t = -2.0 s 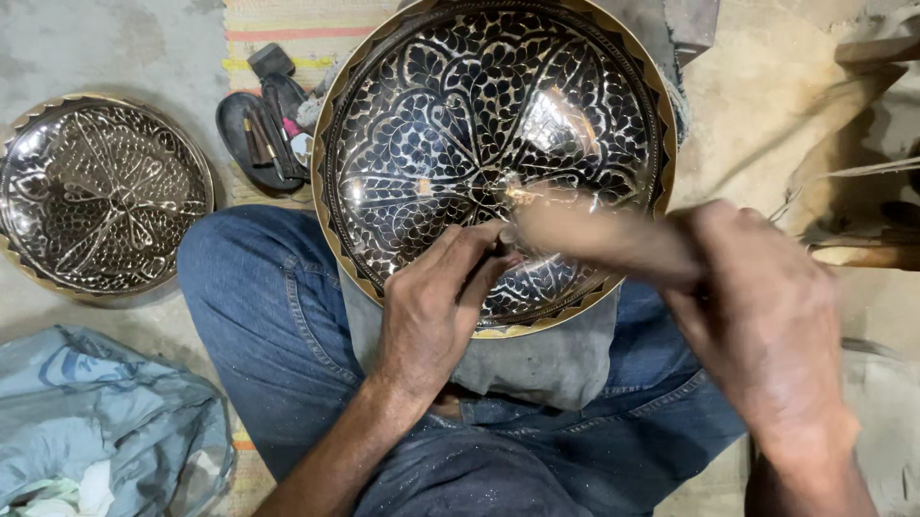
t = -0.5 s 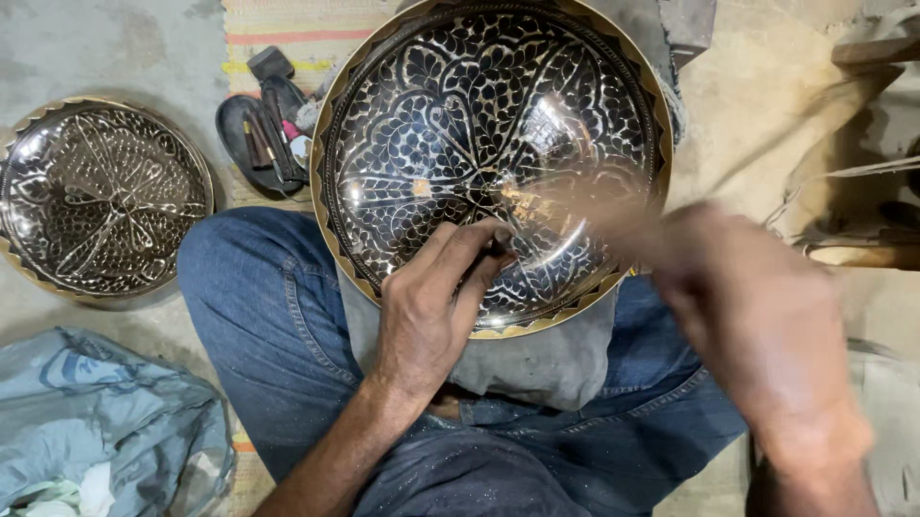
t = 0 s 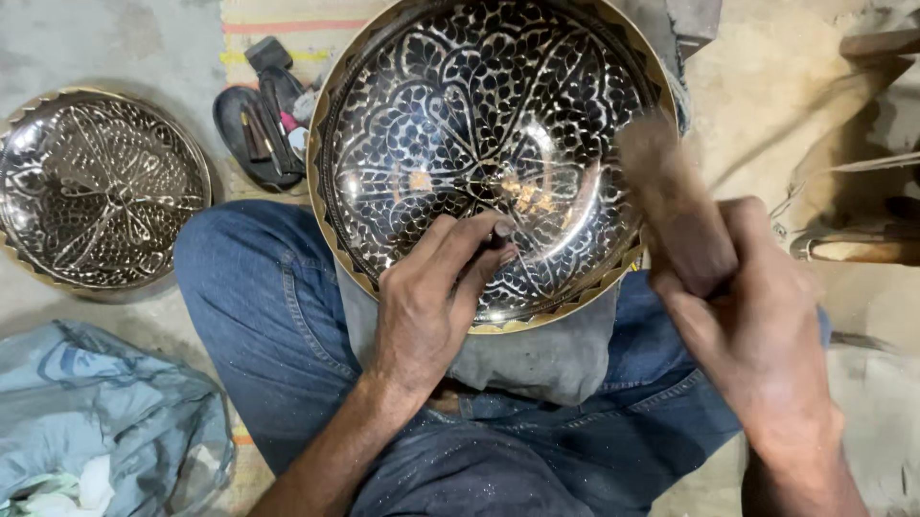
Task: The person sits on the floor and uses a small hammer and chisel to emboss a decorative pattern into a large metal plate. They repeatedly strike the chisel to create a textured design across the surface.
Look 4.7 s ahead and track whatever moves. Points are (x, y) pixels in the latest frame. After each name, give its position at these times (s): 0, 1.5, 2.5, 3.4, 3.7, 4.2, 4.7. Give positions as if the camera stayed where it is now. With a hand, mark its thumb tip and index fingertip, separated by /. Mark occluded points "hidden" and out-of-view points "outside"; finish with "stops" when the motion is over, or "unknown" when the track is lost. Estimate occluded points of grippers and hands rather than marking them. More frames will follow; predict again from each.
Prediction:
wooden mallet stick: (681, 213) (638, 235) (639, 256) (631, 260) (633, 251) (632, 246) (664, 232)
left hand: (500, 259)/(501, 223) (494, 261)/(485, 232) (483, 258)/(482, 222) (481, 257)/(483, 220) (490, 261)/(488, 224) stops
right hand: (668, 270)/(715, 231) (659, 266)/(692, 225) (661, 284)/(681, 237) (658, 289)/(675, 239) (658, 271)/(688, 237) (667, 278)/(687, 232) (661, 278)/(694, 224)

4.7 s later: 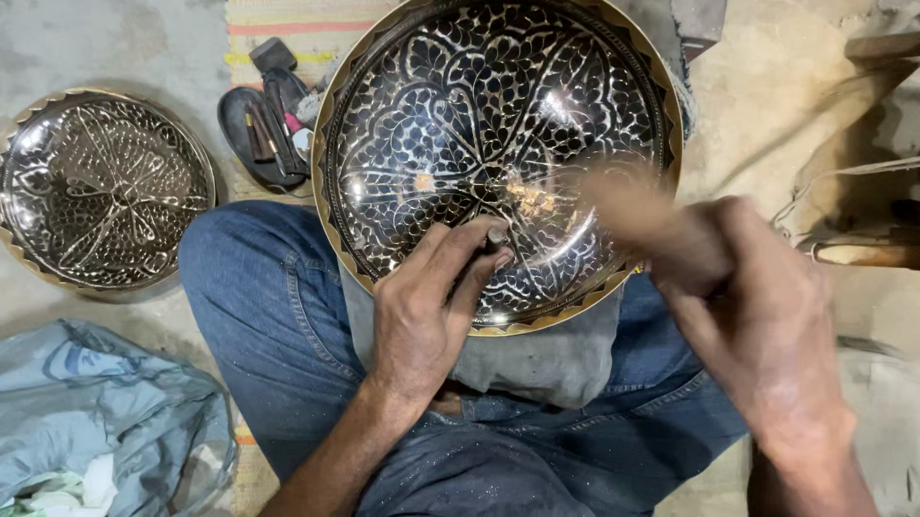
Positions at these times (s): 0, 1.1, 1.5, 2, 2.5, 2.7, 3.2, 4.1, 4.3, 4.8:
wooden mallet stick: (667, 234) (624, 272) (631, 276) (642, 281) (624, 302) (670, 247) (649, 272) (665, 269) (766, 243) (694, 261)
small metal chisel: (493, 240) (491, 244) (494, 244) (495, 254) (346, 289) (416, 264) (524, 227) (544, 240) stops
left hand: (497, 261)/(494, 224) (485, 262)/(490, 218) (490, 262)/(494, 223) (493, 272)/(501, 225) (378, 280)/(355, 250) (438, 276)/(429, 237) (519, 261)/(531, 225) (533, 269)/(552, 231) (537, 266)/(555, 225) (536, 263)/(558, 225)
right hand: (664, 281)/(696, 227) (656, 303)/(677, 265) (669, 310)/(684, 265) (660, 317)/(684, 265) (588, 325)/(622, 292) (622, 280)/(667, 244) (627, 304)/(667, 262) (672, 306)/(691, 271) (678, 272)/(703, 259) (670, 301)/(683, 269)

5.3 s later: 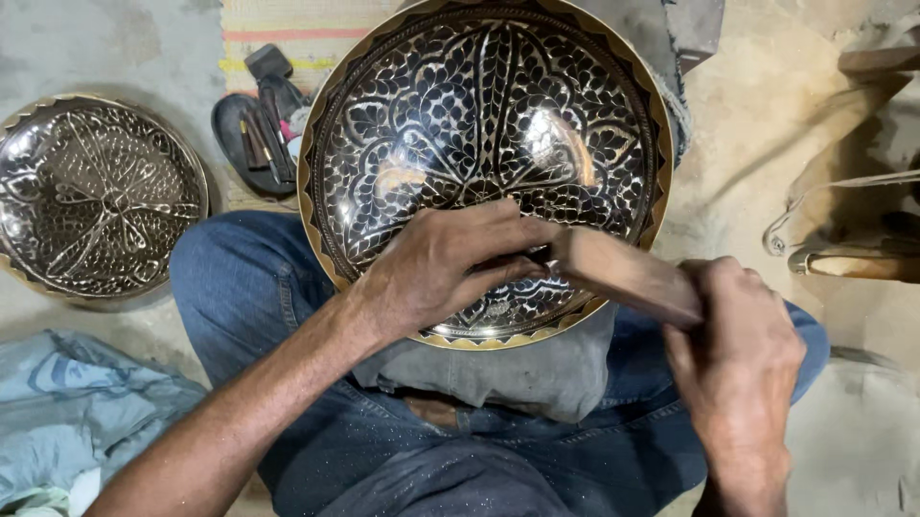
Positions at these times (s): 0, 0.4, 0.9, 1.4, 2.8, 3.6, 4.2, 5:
wooden mallet stick: (644, 284) (643, 282) (711, 274) (639, 286) (661, 274) (693, 254) (648, 274) (665, 273)
right hand: (673, 318)/(691, 284) (673, 319)/(691, 280) (660, 299)/(709, 287) (668, 332)/(689, 291) (679, 300)/(703, 256) (668, 297)/(712, 267) (680, 312)/(701, 268) (670, 309)/(698, 263)

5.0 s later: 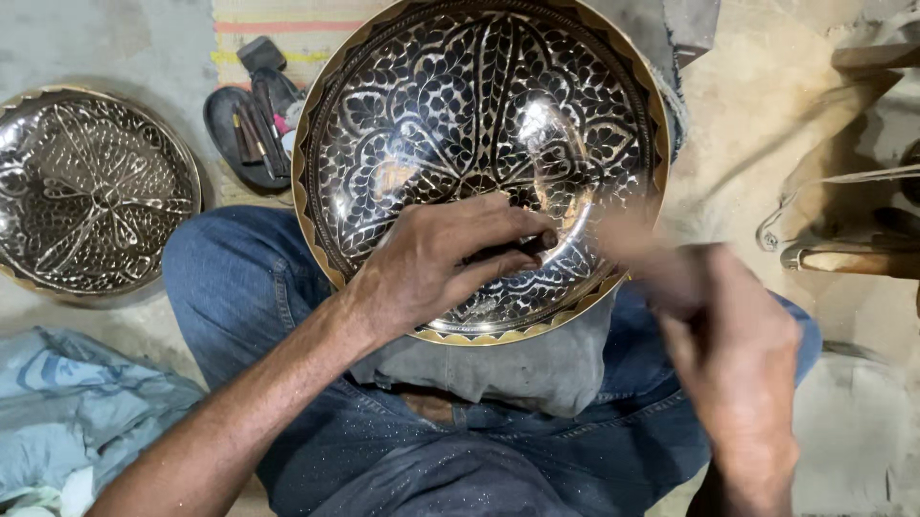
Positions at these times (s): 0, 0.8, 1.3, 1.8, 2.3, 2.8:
wooden mallet stick: (661, 269) (638, 275) (643, 272) (659, 262) (694, 262) (674, 248)
right hand: (666, 305)/(694, 258) (676, 315)/(686, 273) (670, 305)/(684, 265) (680, 302)/(706, 262) (673, 286)/(705, 265) (653, 300)/(673, 264)

